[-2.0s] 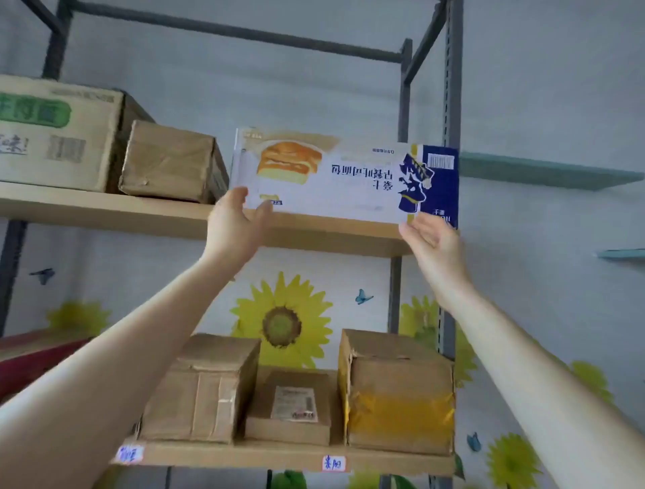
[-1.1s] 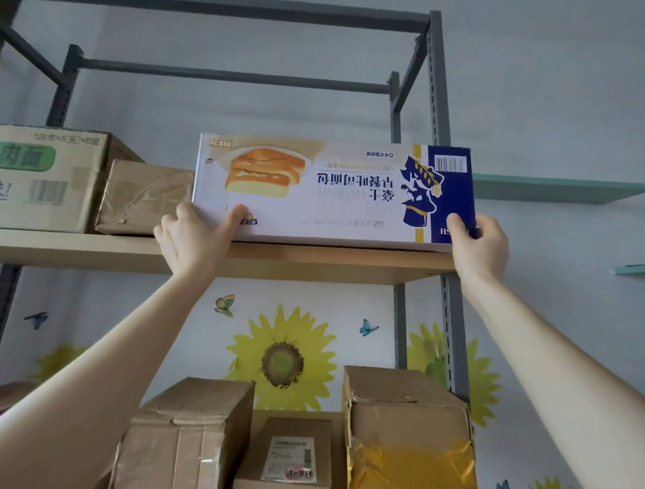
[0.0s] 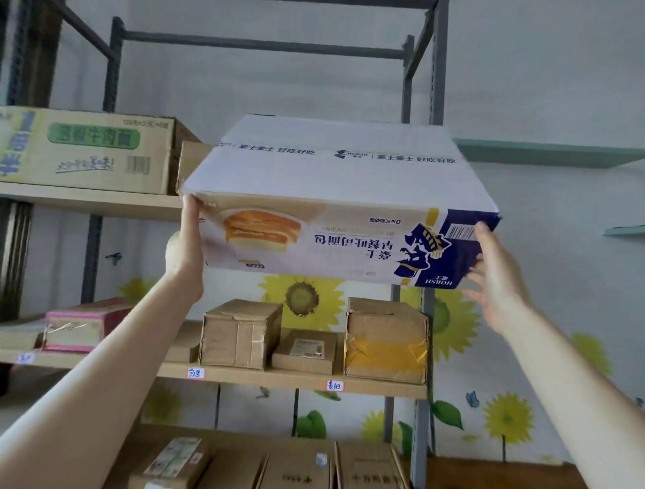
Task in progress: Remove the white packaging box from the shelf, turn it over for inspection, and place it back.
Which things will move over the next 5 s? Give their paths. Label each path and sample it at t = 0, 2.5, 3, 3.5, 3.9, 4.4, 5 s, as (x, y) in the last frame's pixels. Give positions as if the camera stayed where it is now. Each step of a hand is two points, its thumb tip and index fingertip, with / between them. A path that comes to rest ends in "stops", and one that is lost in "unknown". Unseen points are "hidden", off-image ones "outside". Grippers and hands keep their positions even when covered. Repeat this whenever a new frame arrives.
white and blue bread box: (341, 207) hidden (342, 251) (362, 222) (349, 192) (339, 167) (335, 171)

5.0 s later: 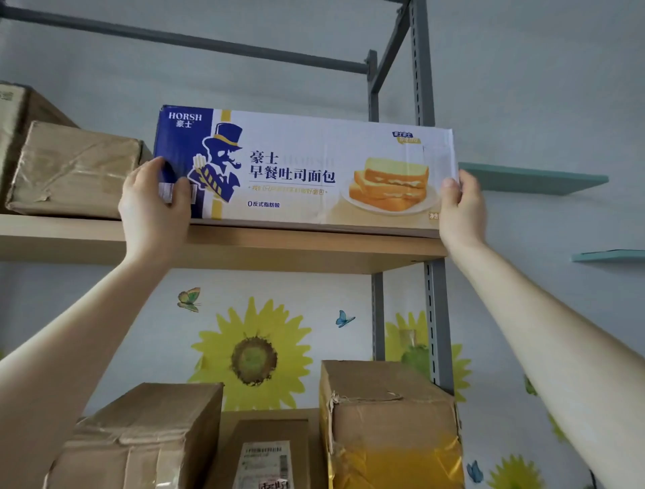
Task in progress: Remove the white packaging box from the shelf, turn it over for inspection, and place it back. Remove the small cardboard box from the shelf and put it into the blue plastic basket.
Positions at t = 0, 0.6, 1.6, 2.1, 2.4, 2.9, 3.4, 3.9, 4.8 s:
white and blue bread box: (305, 169) (316, 184) (298, 183) stops
small taped cardboard box: (79, 171) (79, 171) (30, 160) outside outside outside outside hidden hidden
left hand: (179, 176)/(165, 162) (215, 200)/(183, 170) outside/(3, 173) outside outside outside outside outside unknown
right hand: (454, 177)/(456, 169) (444, 225)/(446, 225) (81, 117)/(96, 178) (18, 268)/(46, 253) outside (27, 467)/(35, 416) outside unknown

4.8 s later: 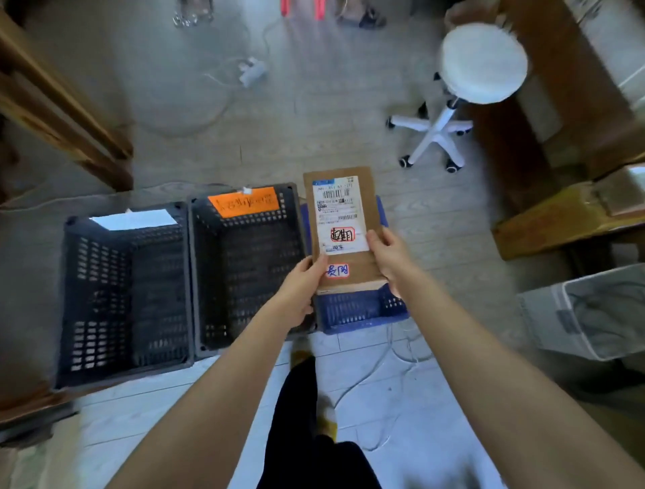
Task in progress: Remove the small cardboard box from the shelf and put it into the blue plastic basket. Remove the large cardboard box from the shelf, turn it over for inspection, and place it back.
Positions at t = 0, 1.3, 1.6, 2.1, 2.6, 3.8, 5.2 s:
small taped cardboard box: (345, 230) (325, 234) (300, 225) hidden hidden hidden hidden
left hand: (329, 255)/(329, 264) (315, 239)/(320, 245) (212, 200)/(227, 210) unknown
right hand: (368, 232)/(361, 230) (332, 228)/(337, 228) (240, 165)/(253, 182) unknown

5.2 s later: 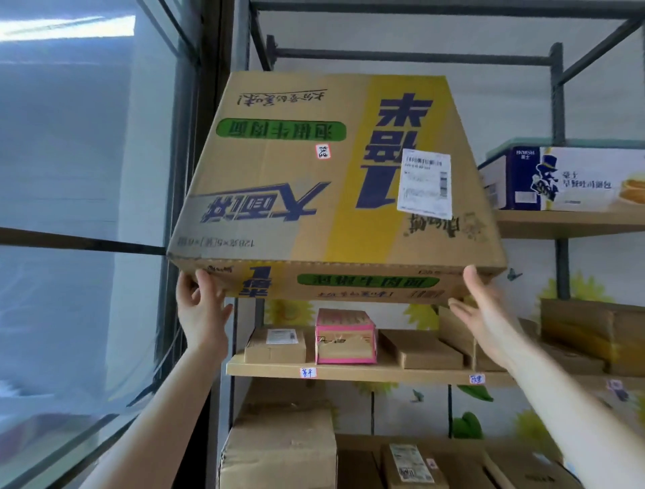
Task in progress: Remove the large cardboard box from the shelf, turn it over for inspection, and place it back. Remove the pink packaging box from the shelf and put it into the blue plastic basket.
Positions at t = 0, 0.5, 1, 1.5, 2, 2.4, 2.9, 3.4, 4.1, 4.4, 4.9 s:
large printed noodle carton: (338, 184) (337, 190) (348, 187) (337, 154) (344, 161) (329, 165) (330, 166) (329, 194) stops
flat cardboard box with white label: (276, 345) (276, 345) (276, 345) (276, 345) (276, 345) (276, 345) (276, 345) (276, 345) (275, 320) (273, 319) (274, 342)
left hand: (200, 268)/(195, 261) (210, 310)/(197, 300) (222, 207)/(180, 198) (220, 188)/(212, 164) (241, 185)/(246, 192) (239, 190)/(237, 190) (243, 201)/(234, 193) (269, 312)/(253, 312) (254, 355)/(240, 333) (250, 356)/(238, 334) (248, 336)/(249, 345)
right hand: (464, 270)/(462, 264) (455, 314)/(460, 303) (477, 231)/(507, 209) (431, 174)/(444, 155) (437, 180)/(446, 169) (403, 194)/(423, 179) (401, 203)/(422, 191) (333, 312)/(330, 309) (299, 363)/(303, 346) (297, 365)/(302, 346) (291, 342)/(293, 352)

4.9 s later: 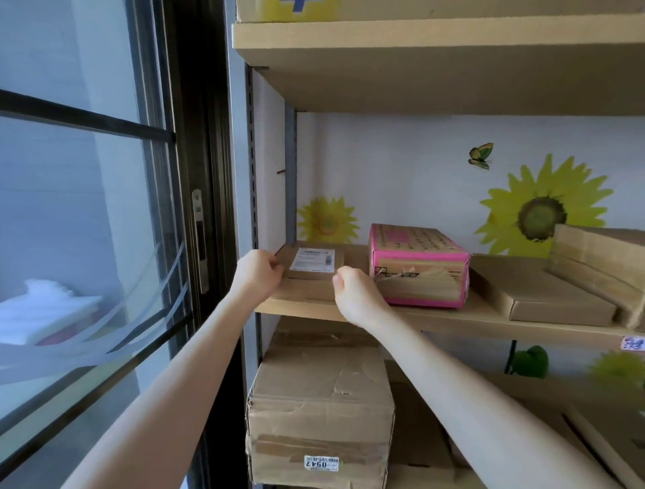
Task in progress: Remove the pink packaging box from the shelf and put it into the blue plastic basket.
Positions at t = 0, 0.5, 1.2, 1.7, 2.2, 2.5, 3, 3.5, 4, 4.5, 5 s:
pink packaging box: (417, 265) (423, 265) (456, 225) (578, 275) hidden hidden hidden hidden hidden hidden hidden
left hand: (275, 261)/(276, 272) (383, 231)/(391, 261) (455, 258)/(416, 235) (531, 276)/(506, 270) unknown
right hand: (336, 273)/(339, 290) (452, 243)/(449, 256) (496, 233)/(452, 233) outside/(643, 307) unknown

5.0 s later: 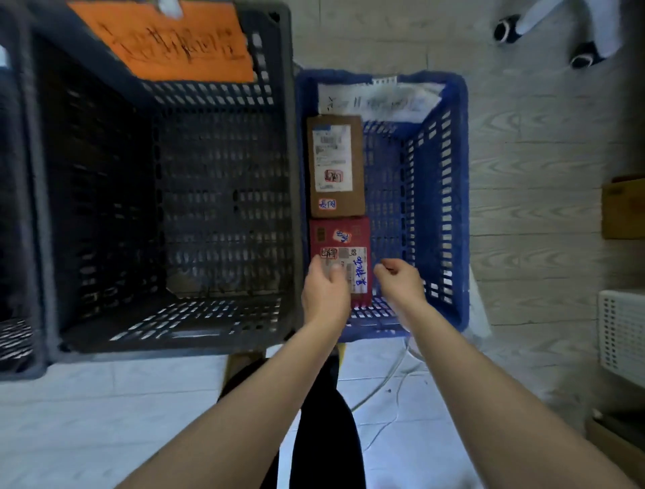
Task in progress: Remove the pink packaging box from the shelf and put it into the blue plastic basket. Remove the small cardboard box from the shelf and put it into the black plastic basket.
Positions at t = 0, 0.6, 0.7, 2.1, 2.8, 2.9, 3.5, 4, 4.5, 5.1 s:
flat cardboard box with red-edged stickers: hidden hidden hidden hidden hidden hidden hidden hidden outside (182, 155)

